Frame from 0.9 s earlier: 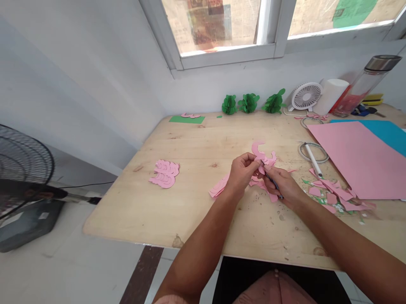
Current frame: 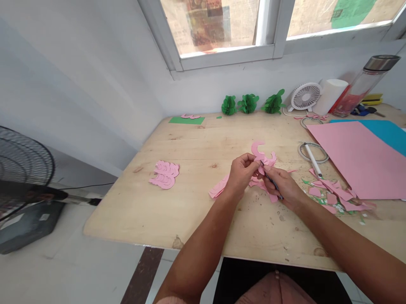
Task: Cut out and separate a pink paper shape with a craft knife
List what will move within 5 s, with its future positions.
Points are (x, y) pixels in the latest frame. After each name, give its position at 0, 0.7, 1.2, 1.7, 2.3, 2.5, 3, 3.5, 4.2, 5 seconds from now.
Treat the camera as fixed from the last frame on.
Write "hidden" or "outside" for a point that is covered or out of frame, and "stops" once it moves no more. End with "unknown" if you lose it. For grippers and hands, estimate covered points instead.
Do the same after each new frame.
dark craft knife: (272, 182) (272, 182) (272, 182) (272, 183) (265, 175) (264, 175) hidden hidden hidden hidden

